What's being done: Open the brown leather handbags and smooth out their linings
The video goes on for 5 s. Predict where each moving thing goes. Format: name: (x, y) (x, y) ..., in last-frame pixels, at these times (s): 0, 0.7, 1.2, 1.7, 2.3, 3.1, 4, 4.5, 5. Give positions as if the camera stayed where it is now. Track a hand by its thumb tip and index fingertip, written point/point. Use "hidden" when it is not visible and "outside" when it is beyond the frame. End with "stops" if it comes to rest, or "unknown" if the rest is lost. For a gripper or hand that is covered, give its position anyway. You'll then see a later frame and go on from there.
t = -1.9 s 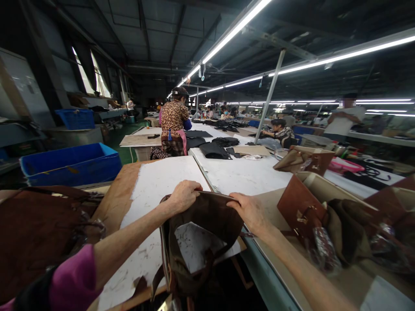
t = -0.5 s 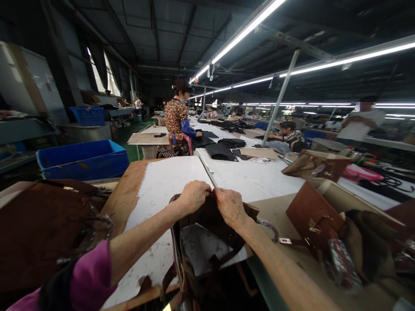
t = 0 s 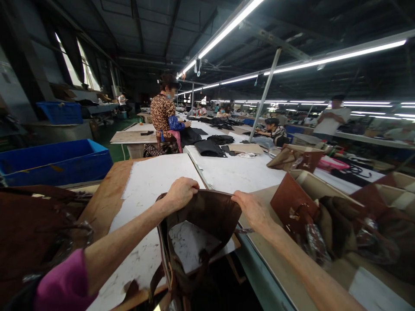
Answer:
brown leather handbag with olive lining: (196, 238) (196, 250) (200, 245) (185, 245) (185, 248) (187, 245) (191, 241) (192, 239) (189, 243)
left hand: (195, 191)/(199, 193) (199, 196)/(205, 197) (172, 241)/(163, 198) (132, 247)/(138, 222) (126, 234)/(136, 225) (127, 217)/(135, 217) (165, 207)/(167, 192) (177, 198)/(176, 195) (184, 194)/(186, 194)
right hand: (231, 196)/(234, 203) (231, 219)/(234, 226) (202, 192)/(204, 192) (202, 193)/(200, 196) (201, 200)/(196, 202) (203, 198)/(204, 202) (207, 198)/(210, 204) stops

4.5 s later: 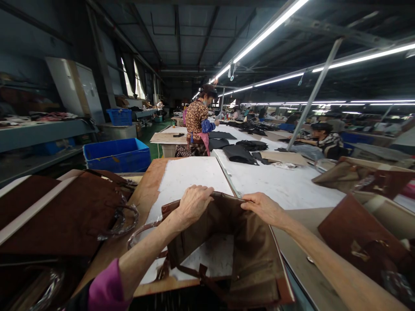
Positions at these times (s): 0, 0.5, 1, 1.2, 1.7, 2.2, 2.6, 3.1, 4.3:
brown leather handbag with olive lining: (226, 244) (223, 248) (217, 249) stops
left hand: (211, 200)/(210, 197) (218, 197)/(220, 198) (218, 198)/(218, 200) (218, 197)/(218, 200) (217, 196)/(217, 200) (217, 195)/(217, 199) (203, 201)/(200, 205) (202, 201)/(200, 205) (167, 215)/(168, 224)
right hand: (242, 206)/(246, 212) (242, 205)/(246, 212) (235, 202)/(234, 202) (233, 199)/(235, 202) (228, 197)/(229, 200) (222, 197)/(222, 199) (220, 197)/(224, 201) (213, 197)/(215, 201) (224, 196)/(230, 204)

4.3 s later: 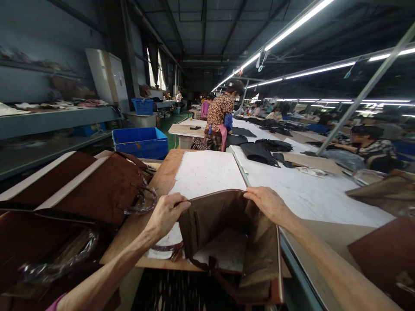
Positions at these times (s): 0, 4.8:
brown leather handbag with olive lining: (232, 242) (147, 162)
brown leather handbag with olive lining: (388, 263) outside
right hand: (245, 193)/(249, 203) outside

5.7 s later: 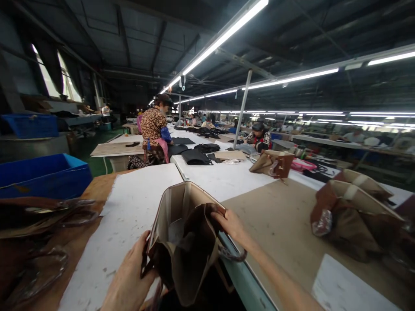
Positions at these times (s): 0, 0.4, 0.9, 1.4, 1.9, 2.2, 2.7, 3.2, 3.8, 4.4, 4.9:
brown leather handbag with olive lining: (187, 238) (188, 237) (189, 236) (188, 235) (185, 232) (184, 234) (186, 237) (182, 243) (192, 236) (197, 238) (195, 241)
left hand: (151, 263)/(151, 232) (154, 261)/(152, 231) (157, 261)/(159, 232) (157, 280)/(160, 244) (150, 279)/(153, 246) (133, 310)/(145, 259) (148, 223)/(140, 197) (173, 205)/(180, 187) (164, 212)/(176, 201) (174, 205)/(190, 183) (183, 209)/(194, 201)
right hand: (214, 213)/(216, 219) (233, 234)/(228, 216) (192, 292)/(206, 249) (174, 228)/(184, 208) (176, 230)/(172, 227) (177, 218)/(176, 211) (167, 226)/(158, 220) (209, 223)/(217, 206) (217, 217)/(214, 213) (224, 217)/(217, 214) (226, 217)/(219, 211)

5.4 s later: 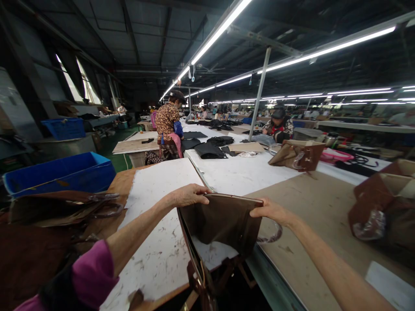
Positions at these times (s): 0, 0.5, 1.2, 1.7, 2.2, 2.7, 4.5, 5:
brown leather handbag with olive lining: (216, 240) (215, 239) (215, 241) (216, 239) (218, 241) (217, 242) (202, 228) (219, 243)
left hand: (210, 203)/(215, 199) (208, 197)/(210, 199) (208, 197)/(209, 200) (207, 196)/(207, 199) (211, 194)/(213, 194) (212, 194)/(211, 198) (188, 202)/(190, 190) unknown
right hand: (253, 215)/(241, 207) (249, 208)/(247, 200) (239, 202)/(238, 200) (221, 196)/(222, 198) (218, 195)/(220, 198) (250, 203)/(249, 207) unknown

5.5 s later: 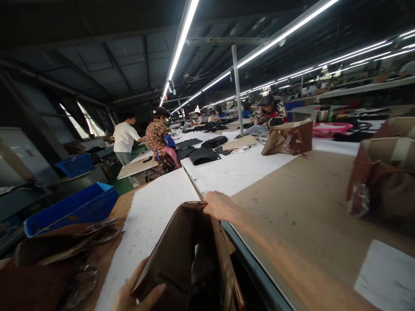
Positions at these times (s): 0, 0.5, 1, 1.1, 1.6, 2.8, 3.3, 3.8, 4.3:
brown leather handbag with olive lining: (188, 259) (168, 258) (166, 256) (163, 257) (166, 264) (152, 270) stops
left hand: (160, 282)/(154, 257) (132, 255)/(138, 230) (134, 249)/(142, 227) (128, 255)/(139, 230) (118, 266)/(132, 242) (116, 248)/(125, 244) (116, 246)/(124, 244) (116, 247)/(123, 247) (114, 247)/(122, 250)
right hand: (210, 212)/(210, 212) (206, 214)/(204, 213) (203, 215)/(202, 215) (201, 210)/(200, 210) (193, 213)/(191, 208) (149, 219)/(151, 225) (152, 219)/(155, 224) (153, 218)/(157, 221) (154, 216)/(158, 218)

